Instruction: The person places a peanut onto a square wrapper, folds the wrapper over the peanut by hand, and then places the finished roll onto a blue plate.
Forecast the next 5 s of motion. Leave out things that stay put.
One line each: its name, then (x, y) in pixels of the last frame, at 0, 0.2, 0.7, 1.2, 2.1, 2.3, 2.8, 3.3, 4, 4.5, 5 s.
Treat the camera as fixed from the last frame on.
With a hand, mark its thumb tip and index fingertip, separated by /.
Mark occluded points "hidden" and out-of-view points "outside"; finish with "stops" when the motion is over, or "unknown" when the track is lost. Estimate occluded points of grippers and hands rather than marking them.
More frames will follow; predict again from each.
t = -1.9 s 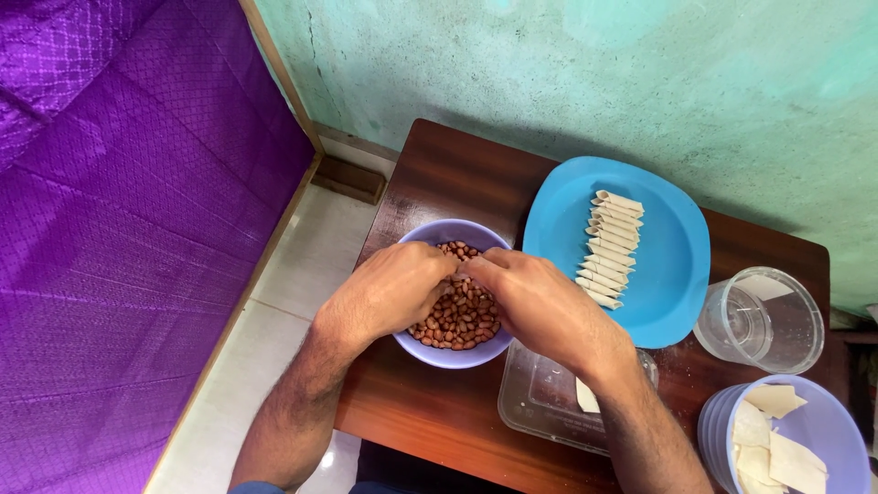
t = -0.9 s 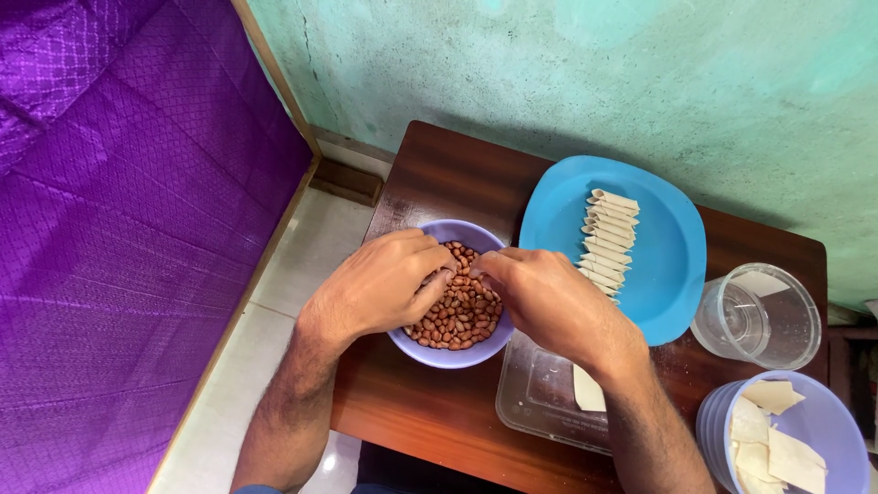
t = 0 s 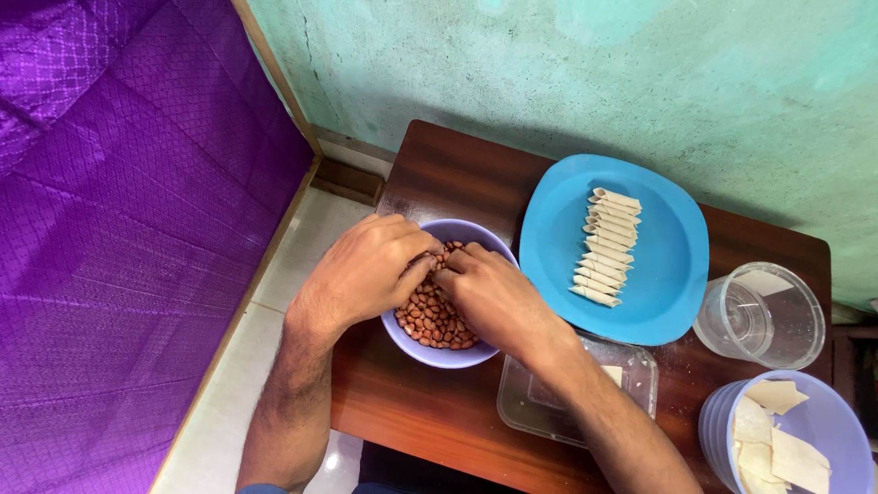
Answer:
left hand: (436, 258)/(436, 254) (435, 263)/(432, 255) (430, 241)/(439, 241) (429, 242)/(445, 239) (465, 339)/(465, 304) (438, 317)/(446, 307) (423, 291)/(437, 288) (425, 284)/(440, 285) (431, 287)/(440, 282) (433, 290)/(443, 276) (460, 327)/(463, 294)
right hand: (446, 289)/(441, 285) (453, 290)/(446, 291) (458, 284)/(446, 257) (442, 316)/(423, 297) (498, 260)/(479, 262) (496, 265)/(475, 268) (487, 273)/(462, 265) (474, 328)/(471, 311) (473, 288)/(470, 287) (461, 329)/(466, 314) (491, 285)/(469, 273)

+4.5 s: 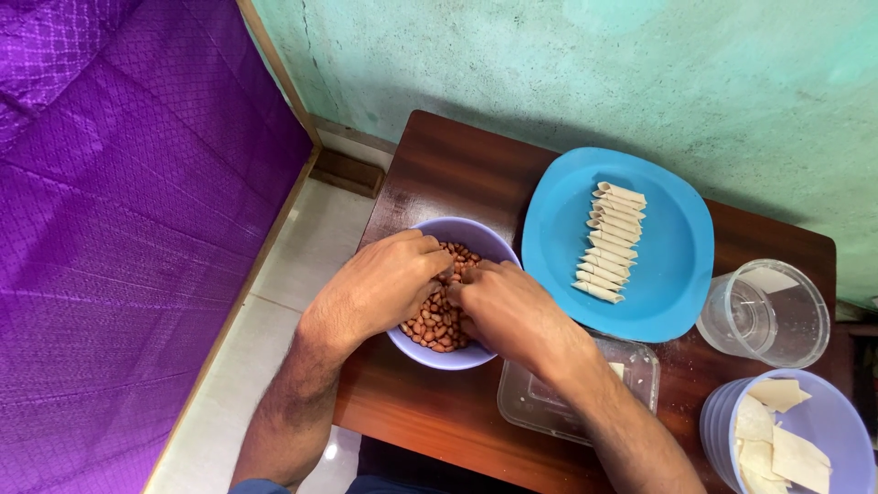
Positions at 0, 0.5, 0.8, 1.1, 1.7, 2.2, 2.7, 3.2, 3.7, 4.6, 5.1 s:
left hand: (432, 284)/(443, 269) (459, 322)/(463, 289) (449, 337)/(459, 306) (434, 289)/(444, 279) (442, 279)/(437, 272) (433, 277)/(441, 265) (430, 272)/(441, 261) (428, 274)/(441, 259) (465, 267)/(449, 265) (477, 273)/(454, 281) (555, 340)/(490, 342)
right hand: (460, 323)/(465, 309) (491, 279)/(469, 267) (492, 278)/(476, 270) (493, 287)/(477, 280) (477, 288)/(469, 282) (481, 293)/(461, 285) (457, 304)/(461, 305) (446, 311)/(458, 296) (462, 264)/(475, 263) (494, 275)/(482, 277) (587, 351)/(581, 348)

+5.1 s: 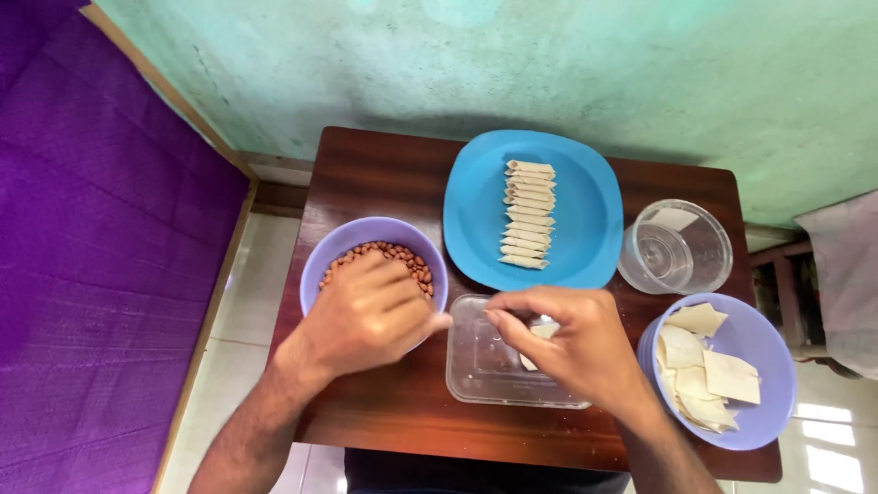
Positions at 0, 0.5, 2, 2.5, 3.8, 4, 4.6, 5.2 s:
left hand: (463, 312)/(403, 326) (526, 382)/(521, 365) (525, 361)/(515, 358) (525, 360)/(512, 359) (522, 361)/(520, 358) stops
right hand: (492, 316)/(488, 314) (539, 374)/(539, 365) (529, 371)/(532, 364) (526, 372)/(530, 364) (532, 369)/(535, 363) stops

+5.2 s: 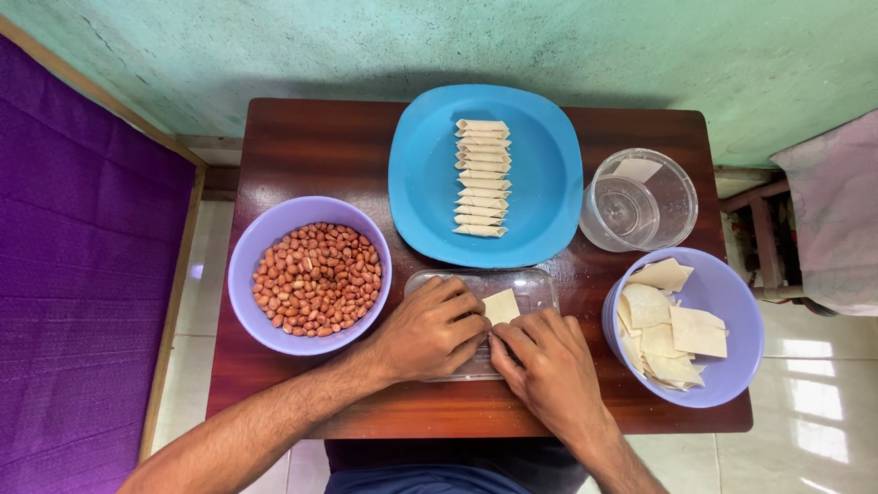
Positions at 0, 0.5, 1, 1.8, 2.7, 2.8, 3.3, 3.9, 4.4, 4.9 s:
left hand: (485, 329)/(482, 326) (489, 330)/(481, 327) (488, 329)/(483, 325) (488, 324)/(481, 324) (489, 325)/(481, 326) (490, 325)/(480, 326) (492, 320)/(484, 320) stops

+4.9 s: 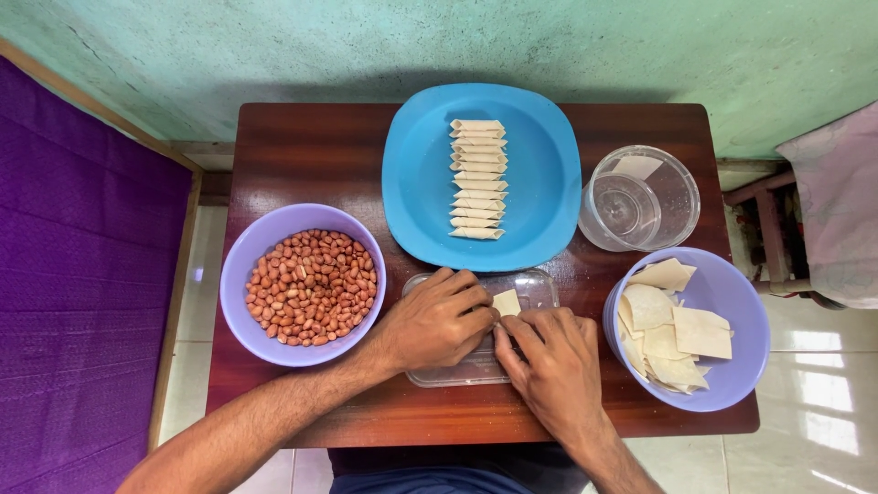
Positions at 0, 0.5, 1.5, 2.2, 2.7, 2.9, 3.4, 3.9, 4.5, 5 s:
square dough wrapper: (506, 305) (506, 304) (504, 303) (481, 323) (483, 319) stops
left hand: (493, 318)/(490, 316) (494, 314)/(483, 318) (493, 310)/(488, 311) (473, 342)/(470, 331) (478, 334)/(469, 330) (480, 334)/(473, 324) (478, 325)/(467, 322) (479, 321)/(465, 319) (480, 314)/(463, 318) (483, 311)/(468, 311)
right hand: (500, 327)/(505, 323) (499, 326)/(505, 322) (501, 324)/(504, 316) (488, 346)/(487, 331) (487, 341)/(487, 330) (490, 339)/(488, 326) (490, 335)/(490, 328) (491, 329)/(488, 316) (500, 324)/(490, 310) (493, 322)/(492, 309)

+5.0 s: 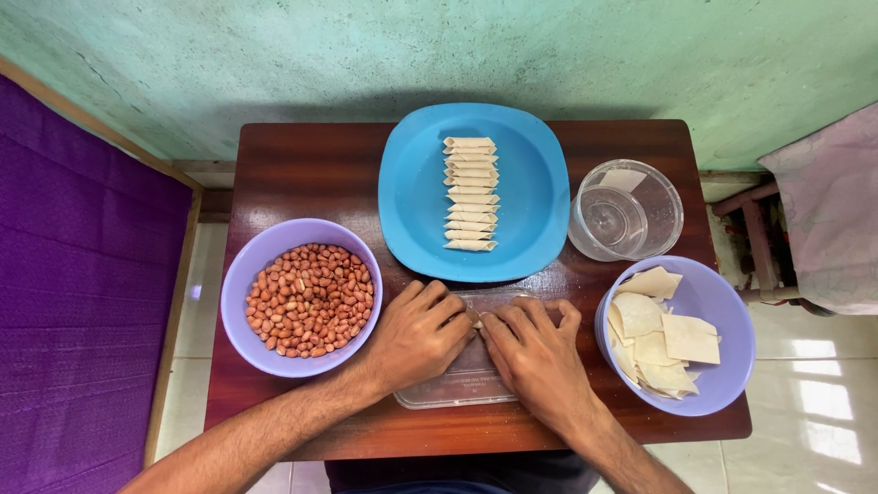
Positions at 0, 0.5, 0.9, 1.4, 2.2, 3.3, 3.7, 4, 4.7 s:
square dough wrapper: (477, 325) (484, 329) (483, 345) (495, 350) (479, 333) (468, 365) (478, 401) (482, 422) (479, 405)
left hand: (477, 320)/(462, 320) (481, 327)/(465, 324) (485, 340)/(478, 345) (481, 341)/(487, 327) (478, 343)/(484, 327) (474, 376)/(450, 331) (481, 410)/(458, 362) (486, 430)/(462, 382) (484, 412)/(461, 366)
right hand: (487, 330)/(486, 318) (488, 338)/(484, 322) (486, 357)/(482, 335) (483, 360)/(484, 337) (493, 346)/(494, 332) (509, 409)/(509, 390) (507, 437)/(509, 412) (510, 460)/(516, 437) (495, 439)/(503, 420)

